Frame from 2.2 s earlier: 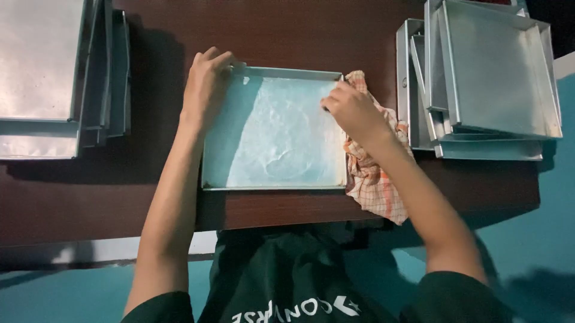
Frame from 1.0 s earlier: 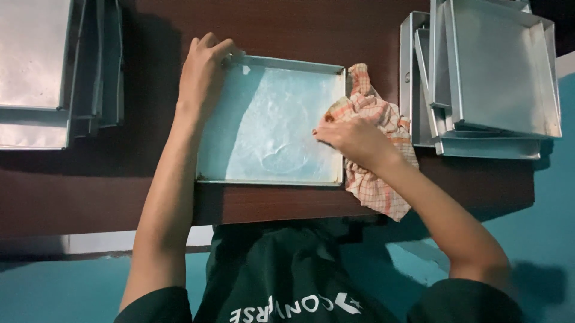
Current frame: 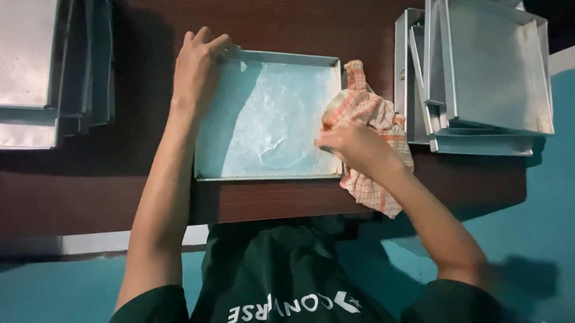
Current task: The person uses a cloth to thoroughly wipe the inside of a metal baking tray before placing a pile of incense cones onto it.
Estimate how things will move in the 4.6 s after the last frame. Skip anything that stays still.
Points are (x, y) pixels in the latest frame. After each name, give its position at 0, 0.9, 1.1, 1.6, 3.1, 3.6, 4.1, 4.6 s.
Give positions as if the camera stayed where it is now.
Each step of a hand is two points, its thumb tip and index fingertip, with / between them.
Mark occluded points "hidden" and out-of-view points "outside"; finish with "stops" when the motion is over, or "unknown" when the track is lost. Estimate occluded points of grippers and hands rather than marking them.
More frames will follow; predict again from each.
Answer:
orange and white checked cloth: (369, 137) (366, 136) (366, 137) (369, 136) (376, 145) (373, 150) (365, 155) (365, 150)
left hand: (220, 53)/(231, 47) (222, 51)/(231, 49) (221, 52)/(229, 49) (221, 53)/(230, 47) (213, 47)/(223, 52) (221, 53)/(228, 60) (223, 50)/(229, 56) (220, 53)/(225, 59)
right hand: (329, 146)/(326, 153) (325, 171)/(312, 176) (329, 172)/(331, 178) (333, 160)/(333, 166) (312, 114)/(321, 124) (324, 83)/(332, 97) (318, 75)/(324, 81) (318, 78)/(319, 81)

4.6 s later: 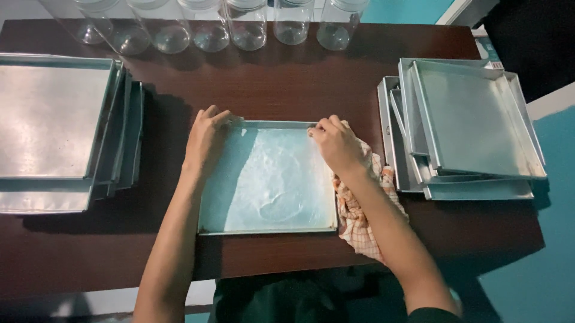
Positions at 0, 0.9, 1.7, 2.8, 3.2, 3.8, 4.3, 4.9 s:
orange and white checked cloth: (362, 199) (361, 196) (361, 193) (365, 191) (363, 190) (362, 189) (362, 191) (358, 185)
right hand: (312, 137)/(314, 139) (298, 148)/(303, 150) (301, 136)/(305, 138) (311, 137)/(299, 136) (307, 137)/(304, 139) (302, 146)/(295, 149) (308, 137)/(304, 142) (287, 152)/(291, 156)

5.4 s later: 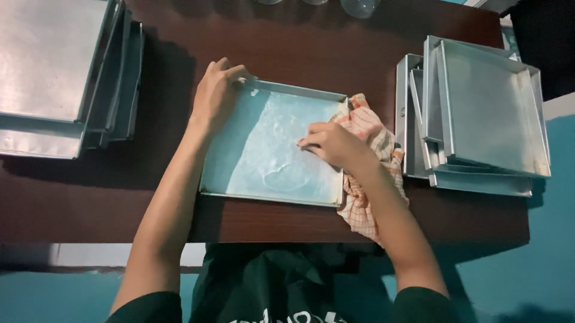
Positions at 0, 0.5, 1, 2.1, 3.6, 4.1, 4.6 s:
square metal baking tray: (276, 142) (274, 132) stops
orange and white checked cloth: (369, 163) (368, 164) (368, 161) (360, 159) (364, 158) (361, 159) (357, 163)
left hand: (241, 84)/(246, 87) (228, 75)/(241, 74) (224, 76)/(240, 70) (229, 74)/(238, 72) (233, 75)/(241, 71) (227, 71)/(239, 69) (229, 71)/(236, 71)
right hand: (305, 148)/(305, 149) (310, 144)/(305, 142) (296, 146)/(292, 146) (305, 190)/(312, 190) (292, 159)/(284, 156) (281, 164)/(283, 168) (283, 176)/(272, 179)

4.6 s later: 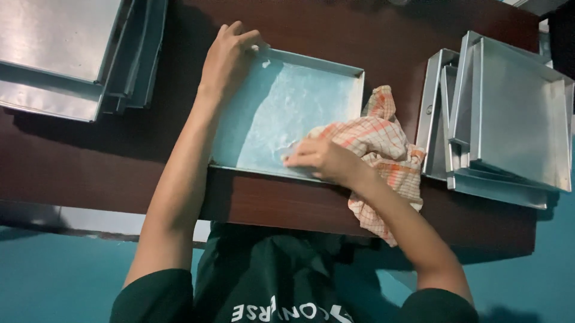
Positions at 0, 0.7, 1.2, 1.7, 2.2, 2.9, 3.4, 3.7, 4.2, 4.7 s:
right hand: (299, 163)/(287, 164) (303, 144)/(298, 143) (298, 166)/(277, 174) (306, 145)/(284, 141) (318, 131)/(292, 128) (332, 89)/(304, 74) (319, 82)/(303, 73) (308, 65)/(299, 66) (326, 68)/(332, 69) (355, 64)/(358, 67)

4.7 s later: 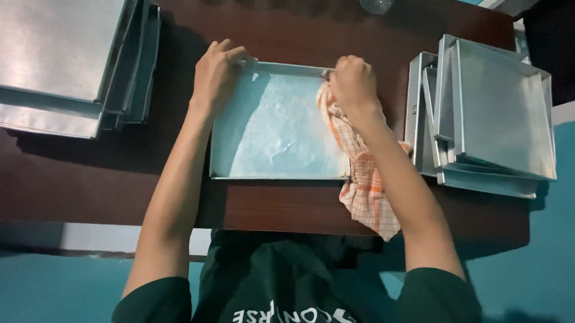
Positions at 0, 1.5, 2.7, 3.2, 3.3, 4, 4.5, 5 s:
orange and white checked cloth: (365, 163) (374, 158) (369, 160) (370, 178) (368, 175) (356, 147) (359, 155) (364, 155)
right hand: (340, 72)/(343, 74) (346, 182)/(327, 186) (340, 179)/(333, 179) (343, 115)/(344, 115) (344, 101)/(345, 100) (303, 67)/(301, 77) (348, 83)/(343, 85) (354, 88)/(355, 76)

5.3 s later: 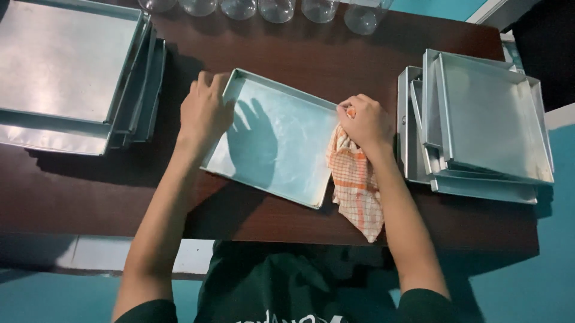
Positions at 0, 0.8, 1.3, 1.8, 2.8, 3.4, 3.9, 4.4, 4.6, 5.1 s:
square metal baking tray: (274, 138) (260, 148) (258, 147) (260, 147) (262, 151) stops
orange and white checked cloth: (355, 171) (351, 188) (345, 190) (347, 176) (348, 188) (344, 177) (347, 191) (344, 175) (344, 181) (347, 192)
left hand: (229, 101)/(227, 82) (243, 84)/(251, 84) (247, 81)/(253, 83) (244, 82)/(249, 86) (248, 86)/(252, 89) (250, 88)/(254, 91) stops
right hand: (339, 109)/(340, 109) (325, 156)/(322, 145) (313, 146)/(316, 133) (314, 104)/(317, 103) (317, 137)/(322, 133) (308, 94)/(315, 88) (314, 147)/(324, 143) (310, 88)/(314, 87) (311, 103)/(318, 97) (315, 134)/(322, 134)

